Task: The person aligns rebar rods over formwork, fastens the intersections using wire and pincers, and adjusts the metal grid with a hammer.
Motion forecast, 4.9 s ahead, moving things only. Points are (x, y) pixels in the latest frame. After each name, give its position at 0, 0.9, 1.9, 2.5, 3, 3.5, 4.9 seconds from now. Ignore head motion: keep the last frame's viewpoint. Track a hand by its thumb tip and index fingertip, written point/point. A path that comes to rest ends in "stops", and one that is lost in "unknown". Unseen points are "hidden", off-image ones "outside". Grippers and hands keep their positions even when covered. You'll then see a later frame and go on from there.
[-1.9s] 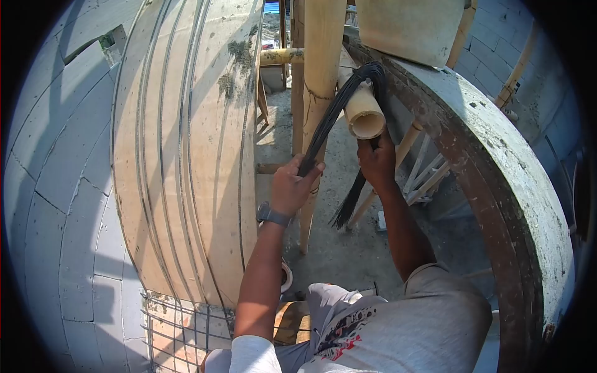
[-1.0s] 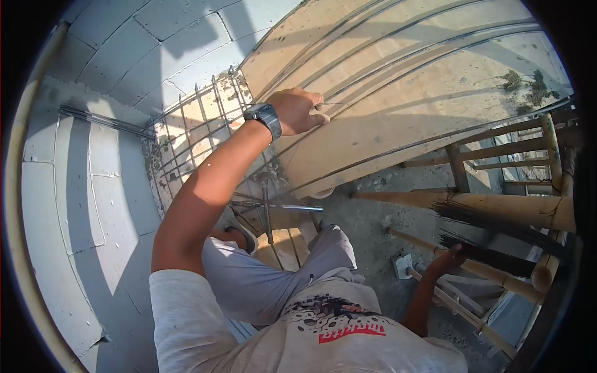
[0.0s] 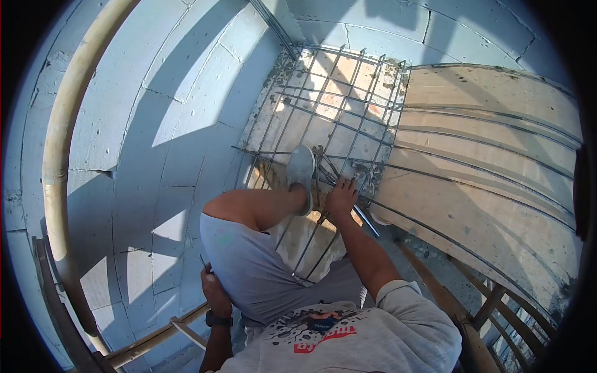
long-handled steel pincers: (325, 166) (326, 166) (295, 127) (289, 127) (294, 116) (299, 105) (299, 105)
claw hammer: (335, 205) (335, 205) (335, 205) (357, 175) (372, 159) (363, 136) (370, 146)
short piece of thin tie wire: (204, 263) (205, 280) (295, 84) hidden hidden hidden hidden
left hand: (210, 272)/(208, 262) (213, 287)/(218, 284) (294, 83)/(297, 88) (304, 144)/(309, 132) (297, 108)/(291, 99) (333, 58)/(331, 50) (333, 48)/(334, 48)
right hand: (330, 191)/(342, 179) (328, 188)/(338, 178) (308, 142)/(313, 128) (344, 183)/(355, 188) (366, 157)/(376, 162) (357, 137)/(365, 143) (368, 145)/(376, 143)

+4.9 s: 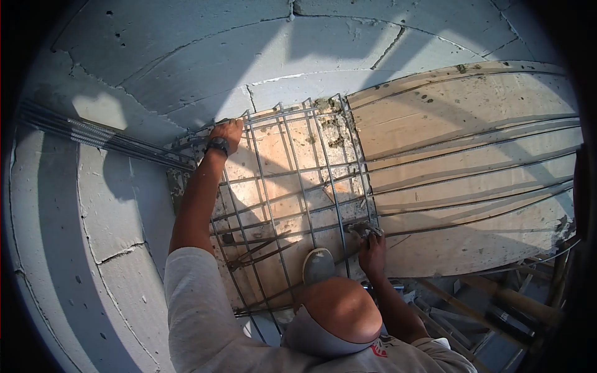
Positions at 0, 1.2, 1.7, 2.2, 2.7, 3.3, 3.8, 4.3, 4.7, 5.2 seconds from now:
short piece of thin tie wire: hidden hidden hidden hidden hidden (253, 144) (249, 137) (289, 137) (285, 140) (292, 132)
left hand: (237, 127)/(237, 126) (233, 128)/(235, 125) (236, 128)/(235, 126) (236, 127)/(235, 127) (238, 129)/(237, 128) (240, 129)/(239, 127) (241, 130)/(237, 127) (212, 154)/(205, 145) (188, 181)/(183, 183) (186, 180)/(179, 181)
right hand: (364, 242)/(370, 233) (382, 175)/(385, 177) (340, 105)/(339, 110) (342, 110)/(351, 108) (279, 130)/(279, 101) (252, 138)/(251, 146) (252, 128)/(248, 131) (288, 108)/(294, 114) (280, 111)/(283, 112) (283, 111)/(288, 111)

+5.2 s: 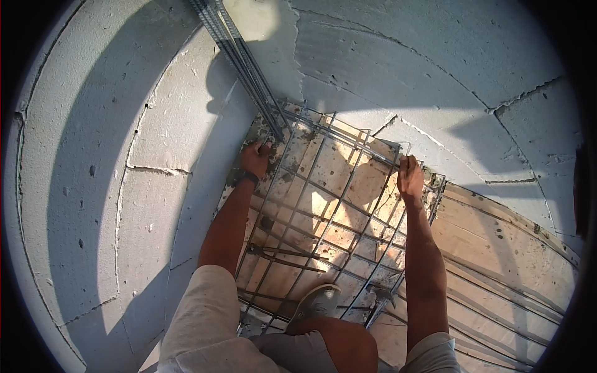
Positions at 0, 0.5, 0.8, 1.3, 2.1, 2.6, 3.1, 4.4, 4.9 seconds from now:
bundle of short rebar rods: (239, 61) (239, 61) (239, 61) (239, 61) (179, 139) (192, 141) (129, 167) (507, 260) (489, 297)
short piece of thin tie wire: (396, 182) (423, 237) (417, 291) (347, 241) (373, 260) (358, 259) (361, 263) (393, 330) (370, 338)
left hand: (269, 143)/(260, 139) (267, 142)/(263, 141) (268, 142)/(263, 143) (280, 107)/(235, 97) (204, 151)/(202, 174) (219, 167)/(217, 187) (191, 178)/(197, 198) (497, 283)/(475, 287) (479, 310)/(464, 307)
right hand: (403, 160)/(405, 162) (432, 224)/(431, 225) (417, 291)/(413, 293) (347, 248)/(347, 243) (372, 267)/(369, 264) (357, 261)/(357, 259) (358, 264)/(356, 261) (382, 326)/(378, 322) (371, 337)/(367, 333)

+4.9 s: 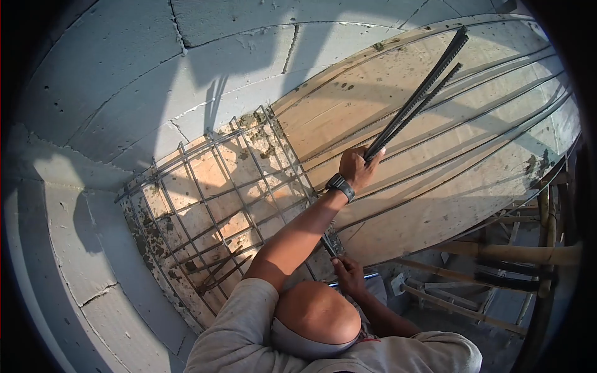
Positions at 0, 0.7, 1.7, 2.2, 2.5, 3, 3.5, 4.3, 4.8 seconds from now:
claw hammer: (329, 246) (329, 246) (329, 246) (329, 246) (329, 246) (320, 237) (329, 233) (249, 169) (143, 210)
bundle of short rebar rods: (392, 131) (416, 171) (429, 216) (422, 211) stops
short piece of thin tie wire: (337, 262) (368, 272) (400, 272) (399, 252) (386, 222) (189, 209) hidden hidden hidden
left hand: (382, 150)/(370, 163) (411, 184)/(388, 182) (415, 235)/(405, 224) (407, 229)/(398, 214) (387, 218)/(388, 223) (189, 209)/(197, 215) (167, 226)/(155, 230) (150, 233)/(145, 241) (150, 240)/(142, 241)
right hand: (335, 261)/(332, 261) (365, 271)/(361, 271) (401, 272)/(395, 273) (399, 255)/(394, 255) (380, 226)/(378, 220) (314, 268)/(320, 257) (330, 256)/(338, 250) (242, 193)/(245, 198) (140, 226)/(146, 232)

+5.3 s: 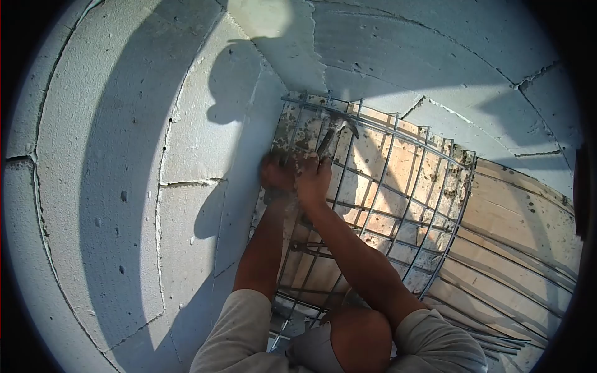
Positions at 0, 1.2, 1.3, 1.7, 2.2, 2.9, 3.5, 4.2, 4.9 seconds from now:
claw hammer: (327, 140) (386, 178) (418, 188) (469, 192) (423, 288) stops
short piece of thin tie wire: hidden hidden hidden hidden (427, 212) (450, 207) (446, 177) (447, 176) (445, 141)
left hand: (293, 158)/(284, 155) (292, 157)/(282, 158) (293, 155)/(283, 158) (291, 151)/(281, 156) (429, 200)/(430, 211) (431, 140)/(429, 130) (418, 137)/(423, 131) (413, 138)/(419, 130) (416, 140)/(417, 132)
right hand: (312, 155)/(308, 160) (377, 204)/(376, 203) (407, 215)/(410, 209) (455, 210)/(457, 208) (423, 295)/(430, 294) (451, 208)/(444, 209) (447, 178)/(443, 178) (446, 177)/(443, 179) (440, 150)/(443, 143)

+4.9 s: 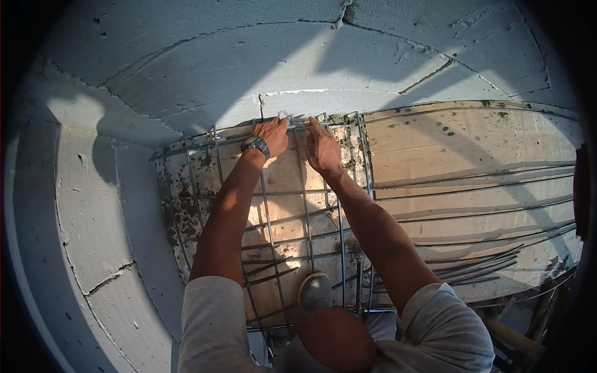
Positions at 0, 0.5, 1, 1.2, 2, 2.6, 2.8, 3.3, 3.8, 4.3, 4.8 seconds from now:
short piece of thin tie wire: (311, 121) (311, 123) (310, 126) (310, 127) (305, 151) (304, 148) (302, 144) (298, 133) (297, 132) (296, 134) (299, 138)
left hand: (281, 136)/(281, 126) (281, 135)/(280, 128) (283, 133)/(281, 127) (291, 129)/(281, 131) stops
right hand: (308, 133)/(310, 124) (309, 136)/(312, 123) (310, 139)/(309, 130) (310, 137)/(308, 132) (310, 164)/(308, 155) (308, 158)/(305, 160) (306, 153)/(301, 159) (304, 139)/(298, 137) (302, 137)/(296, 136) (302, 139)/(297, 139) (308, 148)/(304, 147)

